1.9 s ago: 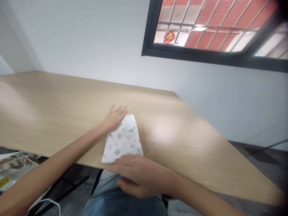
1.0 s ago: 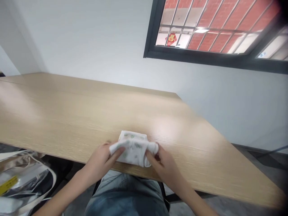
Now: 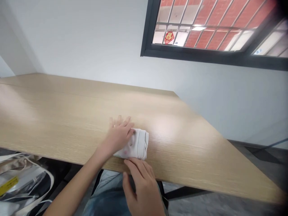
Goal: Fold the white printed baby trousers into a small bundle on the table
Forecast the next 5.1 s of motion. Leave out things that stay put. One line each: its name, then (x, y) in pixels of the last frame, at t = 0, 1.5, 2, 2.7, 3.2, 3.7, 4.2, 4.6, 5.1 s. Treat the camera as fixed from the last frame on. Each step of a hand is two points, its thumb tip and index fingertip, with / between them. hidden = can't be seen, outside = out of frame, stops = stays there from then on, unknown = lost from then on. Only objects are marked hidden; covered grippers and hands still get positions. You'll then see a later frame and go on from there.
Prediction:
white printed baby trousers: (134, 144) hidden (246, 210) (135, 160) (136, 140) (137, 133) (135, 135) (130, 134) (132, 136)

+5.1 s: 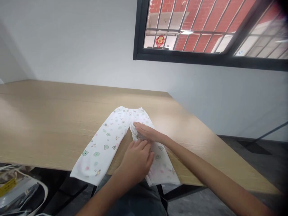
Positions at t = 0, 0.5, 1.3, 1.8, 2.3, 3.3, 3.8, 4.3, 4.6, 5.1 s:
white printed baby trousers: (126, 138) (129, 140) (121, 136) (104, 141) (136, 145) (135, 148) (133, 150) (132, 161) (133, 142) (132, 141)
left hand: (152, 152)/(152, 150) (177, 202)/(170, 173) (134, 159)/(130, 153) (82, 169)/(86, 160) (129, 169)/(134, 170) (114, 182)/(134, 168) (116, 174)/(125, 171) (115, 172)/(118, 171) (124, 123)/(125, 118) (135, 135)/(141, 132)
right hand: (136, 127)/(132, 123) (137, 112)/(136, 108) (142, 106)/(139, 108) (109, 116)/(108, 114) (130, 123)/(129, 124) (126, 127)/(127, 122) (141, 189)/(126, 169) (143, 178)/(132, 164) (137, 121)/(133, 120) (125, 151)/(122, 142)

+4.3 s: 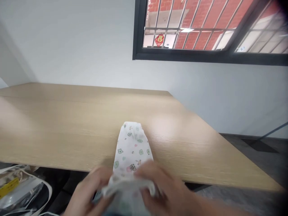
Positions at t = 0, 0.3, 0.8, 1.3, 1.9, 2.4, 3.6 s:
white printed baby trousers: (132, 159) (134, 142) (133, 140) (135, 144) (134, 157) (134, 141) (135, 142)
left hand: (116, 170)/(119, 169) (124, 122)/(125, 117) (135, 134)/(141, 131) (141, 121)/(141, 116) (117, 195)/(129, 153) (123, 136)/(119, 126) (128, 143)/(124, 148)
right hand: (143, 175)/(132, 162) (137, 120)/(133, 119) (126, 150)/(123, 141) (119, 208)/(115, 169) (153, 181)/(139, 157) (142, 132)/(143, 128) (142, 139)/(142, 145)

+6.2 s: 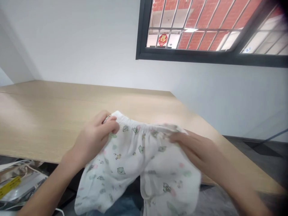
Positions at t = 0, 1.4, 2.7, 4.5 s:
white printed baby trousers: (140, 165) (130, 139) (137, 140) (136, 147)
left hand: (111, 124)/(115, 133) (121, 172)/(124, 154) (186, 181)/(184, 166) (118, 181)/(138, 170)
right hand: (173, 140)/(163, 140) (121, 116)/(118, 114) (152, 118)/(149, 116) (129, 128)/(130, 129)

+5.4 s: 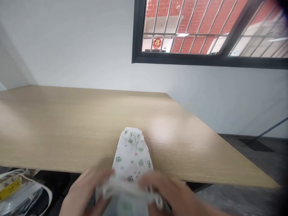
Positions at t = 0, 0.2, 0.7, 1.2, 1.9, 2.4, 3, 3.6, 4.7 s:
white printed baby trousers: (131, 165) (134, 154) (132, 148) (134, 150) (135, 166) (136, 147) (136, 148) (132, 146) hidden
left hand: (114, 173)/(116, 158) (124, 125)/(125, 122) (136, 135)/(140, 131) (143, 127)/(143, 122) (115, 190)/(127, 163) (125, 141)/(121, 135) (113, 152)/(112, 141) (125, 150)/(125, 152) unknown
right hand: (148, 180)/(137, 168) (143, 130)/(139, 127) (132, 153)/(128, 147) (118, 212)/(120, 168) (158, 189)/(141, 167) (148, 139)/(149, 140) (164, 159)/(159, 154) (141, 147)/(140, 144) unknown

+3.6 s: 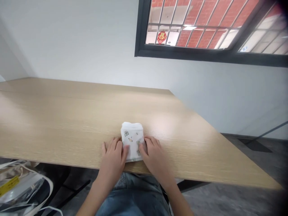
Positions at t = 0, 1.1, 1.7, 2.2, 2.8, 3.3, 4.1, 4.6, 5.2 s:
white printed baby trousers: (132, 142) hidden (239, 197) (134, 143) (137, 140) (137, 138) (138, 138) (137, 136) (132, 136)

